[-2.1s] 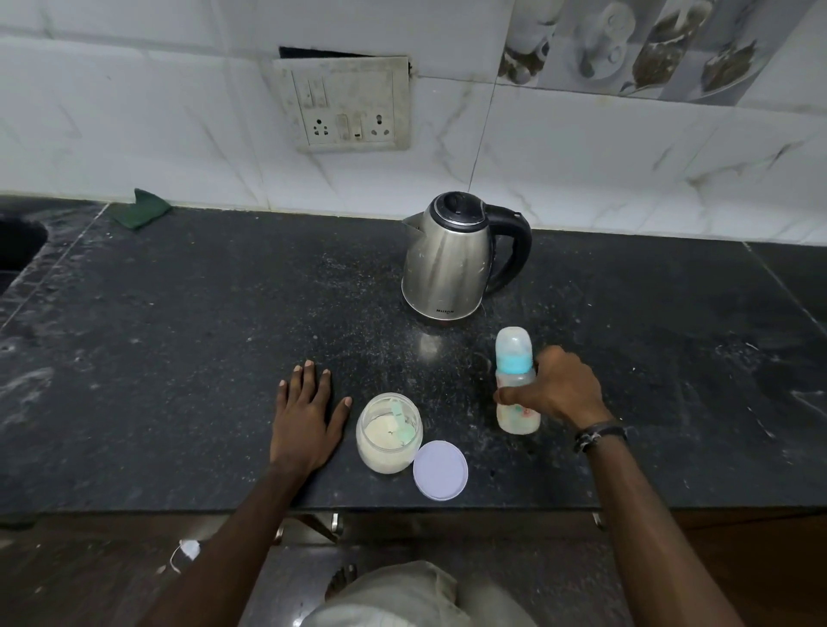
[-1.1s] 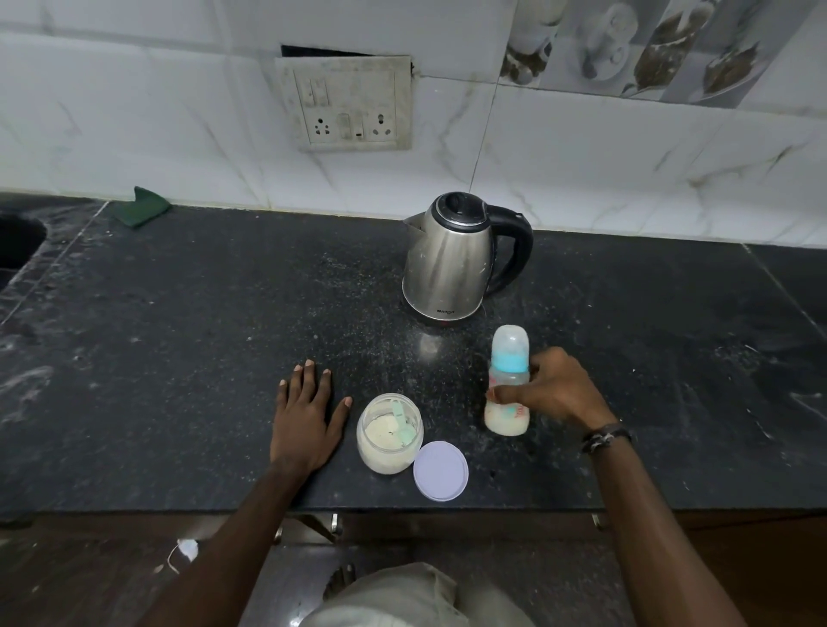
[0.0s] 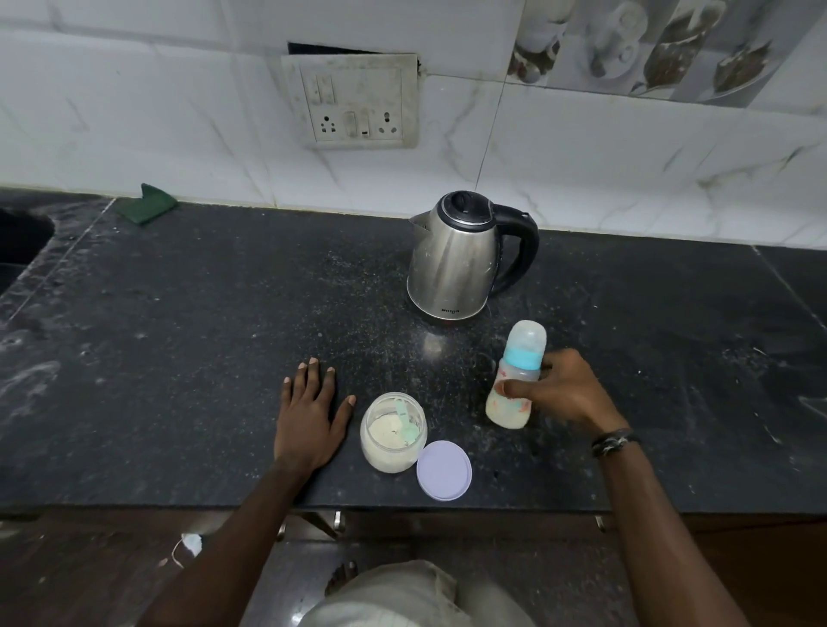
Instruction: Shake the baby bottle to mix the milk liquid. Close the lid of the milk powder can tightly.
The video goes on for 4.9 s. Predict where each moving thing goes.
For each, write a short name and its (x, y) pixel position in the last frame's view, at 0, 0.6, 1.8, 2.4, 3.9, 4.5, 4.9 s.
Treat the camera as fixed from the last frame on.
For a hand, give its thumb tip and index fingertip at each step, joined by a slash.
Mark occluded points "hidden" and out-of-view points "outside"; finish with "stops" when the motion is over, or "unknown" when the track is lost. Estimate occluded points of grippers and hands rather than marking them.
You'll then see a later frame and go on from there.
baby bottle with blue collar: (517, 375) (515, 377) (522, 373) (526, 354) (473, 317) stops
left hand: (350, 396)/(329, 371) (349, 397)/(328, 371) (349, 397)/(328, 371) (349, 398)/(328, 373) (348, 396)/(327, 373) (333, 391)/(327, 377) (338, 386)/(334, 397)
right hand: (498, 393)/(517, 381) (503, 394)/(512, 380) (516, 360)/(522, 380) (512, 358)/(519, 369) (455, 329)/(480, 317) (459, 352)/(481, 334) (463, 398)/(473, 398)

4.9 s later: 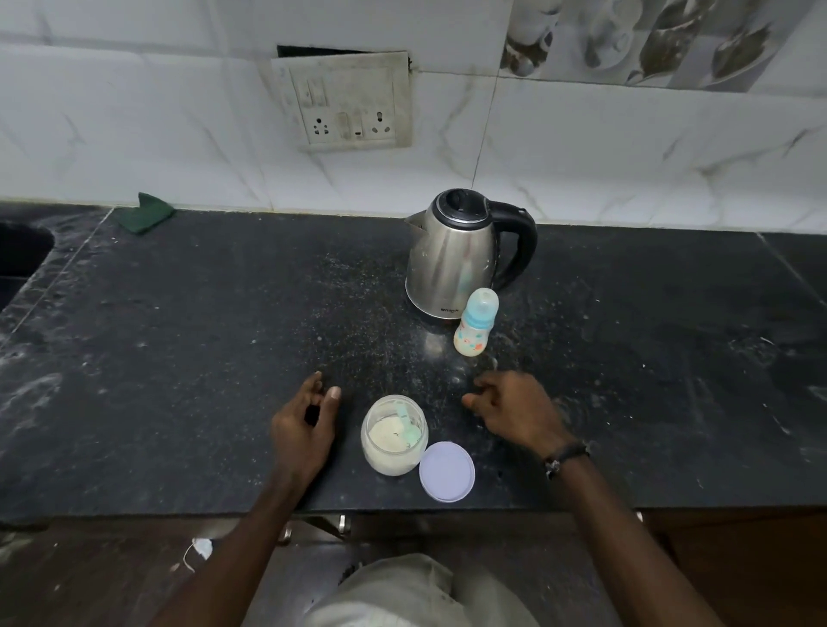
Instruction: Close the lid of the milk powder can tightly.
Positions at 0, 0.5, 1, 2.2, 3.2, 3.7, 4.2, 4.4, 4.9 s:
clear milk powder jar: (394, 436) (395, 436) (398, 435) (390, 450) (391, 448) (391, 448) (391, 446) (389, 446) (405, 366)
round lavender lid: (447, 471) (449, 465) (430, 380) (387, 427) (388, 423) (390, 420) (391, 422) (392, 419) (406, 346)
left hand: (337, 390)/(334, 400) (407, 465)/(373, 384) (417, 476)/(387, 399) (413, 469)/(384, 410) (414, 472)/(385, 407) (411, 471)/(384, 424) (407, 474)/(390, 412) (412, 469)/(387, 410) (427, 398)/(388, 338)
right hand: (464, 398)/(474, 397) (440, 475)/(443, 434) (415, 402)/(444, 385) (363, 444)/(377, 401) (370, 449)/(403, 416) (356, 430)/(398, 405) (371, 454)/(415, 417) (367, 434)/(418, 414) (432, 411)/(451, 397)

